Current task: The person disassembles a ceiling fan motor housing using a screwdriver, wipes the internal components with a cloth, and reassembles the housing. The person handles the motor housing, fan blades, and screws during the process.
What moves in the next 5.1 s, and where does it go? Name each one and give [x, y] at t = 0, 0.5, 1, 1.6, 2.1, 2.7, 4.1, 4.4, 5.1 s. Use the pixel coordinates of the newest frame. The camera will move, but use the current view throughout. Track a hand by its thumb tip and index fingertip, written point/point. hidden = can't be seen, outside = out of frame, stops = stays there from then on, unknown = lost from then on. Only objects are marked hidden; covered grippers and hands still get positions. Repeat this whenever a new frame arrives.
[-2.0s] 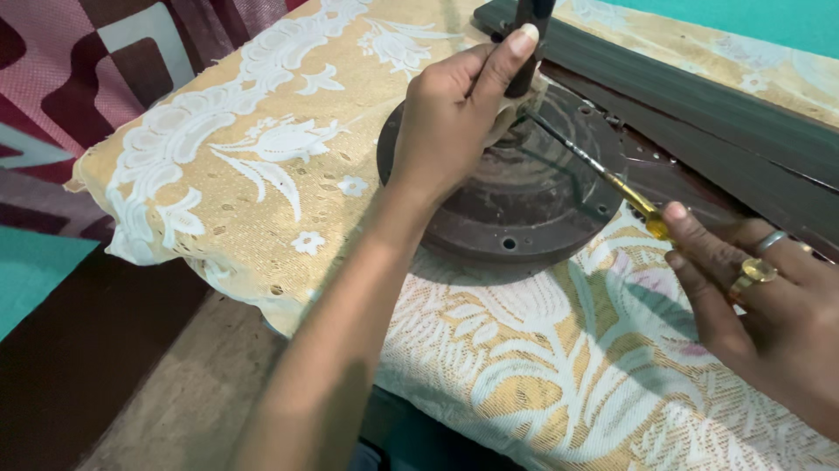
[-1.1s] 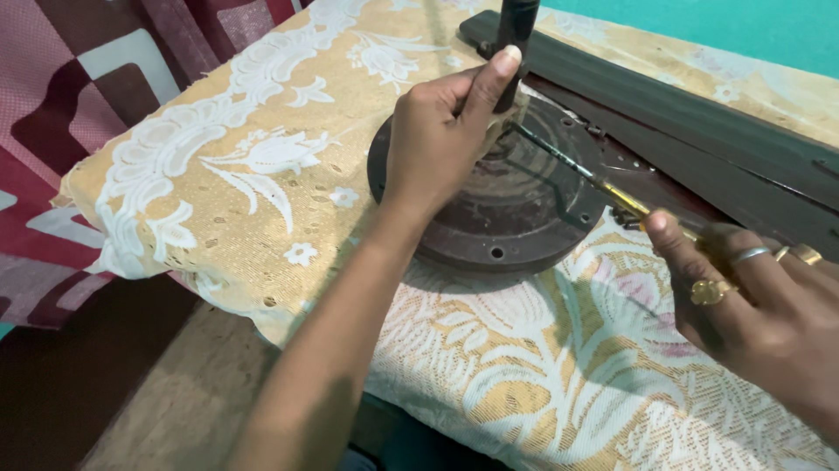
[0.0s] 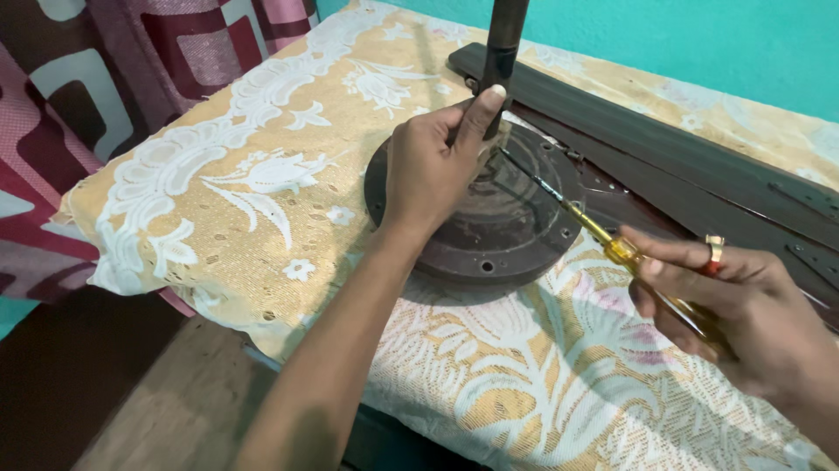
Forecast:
yellow-handled screwdriver: [613, 246] [600, 236] [604, 231] [607, 234] [613, 230] [551, 99] [532, 12] [530, 38] [629, 239]
dark brown motor housing top with downrod: [477, 200] [476, 199] [480, 199] [479, 202] [478, 200] [473, 210] [504, 188] [493, 190] [498, 197]
dark brown motor housing bottom bowl: [477, 284] [476, 282] [480, 281] [479, 282] [477, 279] [471, 283] hidden hidden [497, 264]
left hand: [498, 97]/[489, 150] [499, 96]/[491, 132] [501, 96]/[501, 137] [501, 98]/[499, 133] [501, 99]/[496, 131] [489, 163]/[462, 105] [525, 178]/[498, 152] [532, 196]/[469, 127] [489, 163]/[496, 109]
right hand: [652, 266]/[619, 252] [633, 280]/[622, 238] [634, 276]/[621, 236] [637, 276]/[626, 235] [659, 274]/[646, 254] [517, 144]/[544, 102] [561, 85]/[534, 41] [555, 84]/[539, 63] [669, 300]/[670, 252]

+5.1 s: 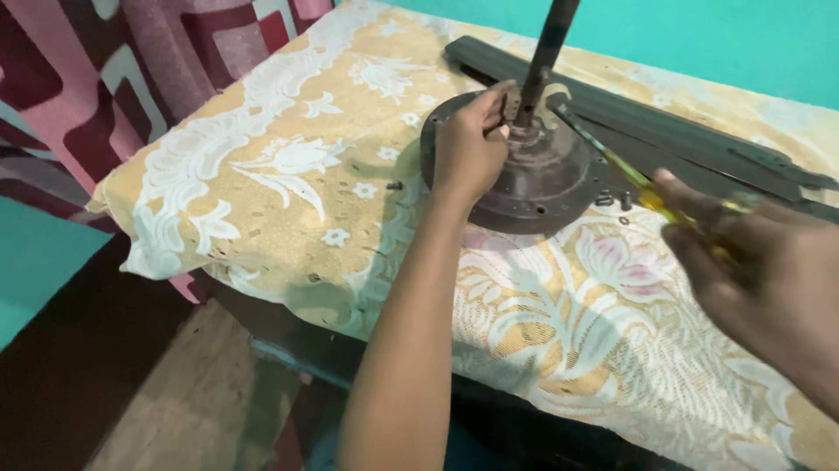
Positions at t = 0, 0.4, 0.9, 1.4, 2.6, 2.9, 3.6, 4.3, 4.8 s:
yellow-handled screwdriver: [642, 187] [592, 182] [597, 171] [580, 176] [586, 195] [675, 191] [566, 86] [601, 143] [607, 149]
dark brown motor housing top with downrod: [514, 164] [511, 161] [512, 153] [508, 157] [505, 162] [502, 161] [513, 146] [498, 169] [492, 166]
dark brown motor housing bottom bowl: [516, 226] [510, 225] [510, 220] [509, 222] [507, 227] [506, 227] [514, 216] [501, 239] [494, 239]
left hand: [504, 132]/[509, 81] [500, 132]/[509, 83] [499, 121]/[505, 73] [506, 126]/[503, 83] [495, 134]/[504, 99] [501, 116]/[496, 101] outside [554, 2]/[532, 39] outside/[533, 44]
right hand: [682, 236]/[679, 194] [613, 224]/[607, 187] [622, 225]/[623, 195] [599, 216]/[595, 174] [598, 230]/[598, 195] [716, 233]/[698, 219] [571, 94]/[563, 87] [607, 171]/[613, 133] [634, 201]/[627, 143]

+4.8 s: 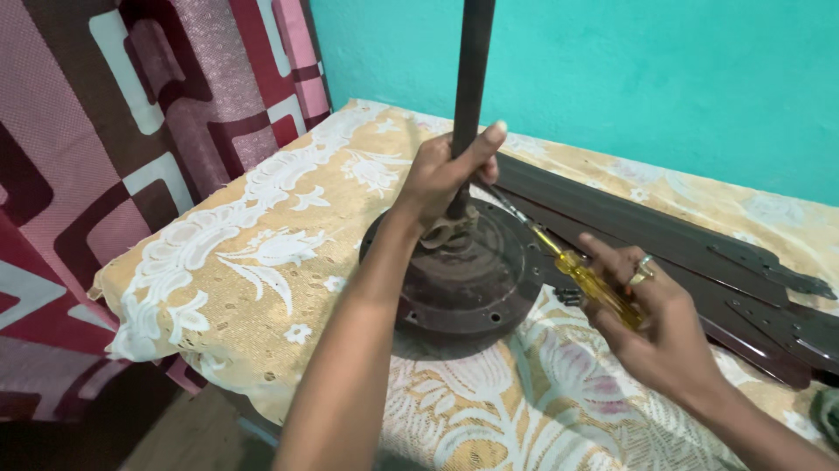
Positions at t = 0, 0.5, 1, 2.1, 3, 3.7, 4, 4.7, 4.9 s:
yellow-handled screwdriver: [564, 258] [570, 256] [585, 255] [577, 311] [580, 310] [588, 305] [588, 310] [577, 312] [579, 310]
left hand: [498, 133]/[490, 166] [468, 178]/[479, 168] [476, 175]/[479, 180] [478, 175]/[470, 172] [415, 156]/[458, 198] [420, 146]/[455, 185] [428, 151]/[458, 199] [429, 152]/[442, 219] [425, 155]/[455, 201]
right hand: [592, 310]/[582, 253] [572, 288]/[568, 267] [601, 282]/[590, 262] [614, 339]/[603, 311] [609, 355]/[601, 315] [604, 345]/[606, 310] [607, 350]/[608, 314] [599, 350]/[597, 313] [598, 350]/[599, 315]

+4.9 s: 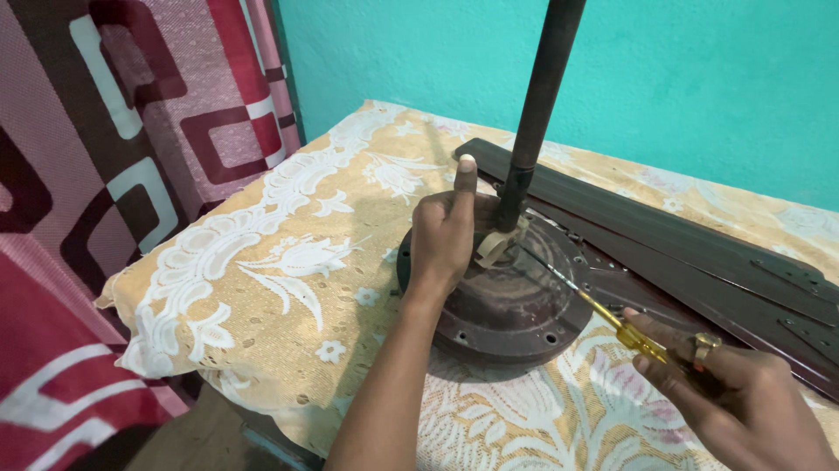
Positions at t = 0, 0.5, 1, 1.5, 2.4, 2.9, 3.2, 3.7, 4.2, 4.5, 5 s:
yellow-handled screwdriver: [623, 330] [623, 331] [620, 330] [622, 331] [617, 319] [603, 325] [608, 336] [612, 327] [612, 335] stops
left hand: [469, 164]/[493, 212] [469, 166]/[493, 212] [469, 164]/[494, 211] [469, 165]/[456, 239] [471, 174]/[457, 240] [522, 203]/[501, 231] [526, 204]/[505, 230] [530, 199]/[510, 226] [530, 203]/[503, 234] [530, 205]/[503, 236] [533, 200]/[509, 231]
right hand: [647, 374]/[644, 335] [647, 375]/[644, 331] [648, 375]/[648, 331] [652, 377]/[647, 335] [640, 367]/[633, 311] [635, 379]/[615, 315] [645, 400]/[629, 334] [634, 371]/[635, 336] [640, 384]/[626, 323] [637, 387]/[626, 328] [641, 386]/[644, 348]

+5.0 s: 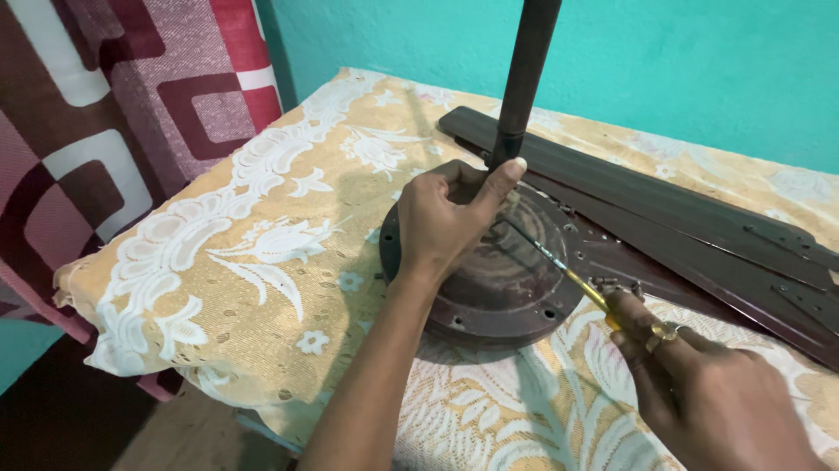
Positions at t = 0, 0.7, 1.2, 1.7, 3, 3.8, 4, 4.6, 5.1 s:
yellow-handled screwdriver: [606, 310] [629, 301] [609, 310] [608, 311] [597, 309] [602, 313] [637, 291] [651, 319] [664, 346]
left hand: [523, 166]/[498, 201] [522, 165]/[491, 206] [520, 164]/[492, 204] [522, 164]/[495, 204] [522, 170]/[491, 211] [525, 171]/[492, 213] [525, 166]/[498, 202] [469, 144]/[491, 184] [470, 144]/[495, 179]
right hand: [636, 357]/[639, 318] [655, 348]/[659, 329] [626, 346]/[611, 299] [623, 348]/[612, 302] [635, 366]/[626, 355] [637, 357]/[630, 354] [648, 311]/[621, 285] [580, 259]/[567, 249] [510, 221]/[517, 203]

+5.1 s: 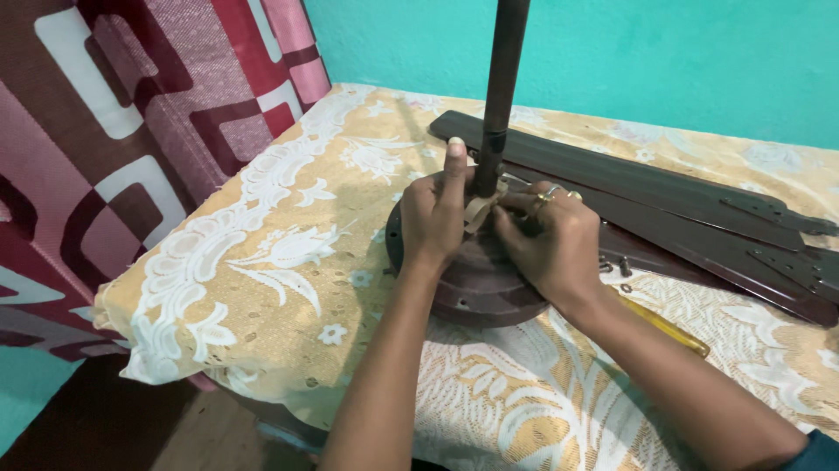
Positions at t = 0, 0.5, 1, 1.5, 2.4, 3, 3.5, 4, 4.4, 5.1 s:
dark brown motor housing top with downrod: [480, 246] [477, 248] [484, 249] [482, 249] [483, 257] [488, 241] [494, 217] [513, 228] [528, 217] [478, 151]
dark brown motor housing bottom bowl: [480, 321] [476, 320] [492, 338] [508, 350] [522, 356] [510, 308] [523, 263] stops
left hand: [456, 147]/[482, 177] [456, 149]/[481, 177] [461, 170]/[477, 164] [490, 216]/[470, 191] [491, 185]/[452, 145] [457, 134]/[475, 140] [480, 44]/[518, 114] [482, 311]/[505, 199] [518, 272]/[523, 204] [429, 130]/[415, 140]
right hand: [499, 214]/[504, 197] [500, 208]/[499, 208] [527, 200]/[514, 174] [506, 215]/[491, 172] [604, 306]/[622, 305] [480, 85]/[469, 112] [507, 1]/[511, 62] [526, 13]/[550, 79] outside/[496, 48] [532, 147]/[541, 112]

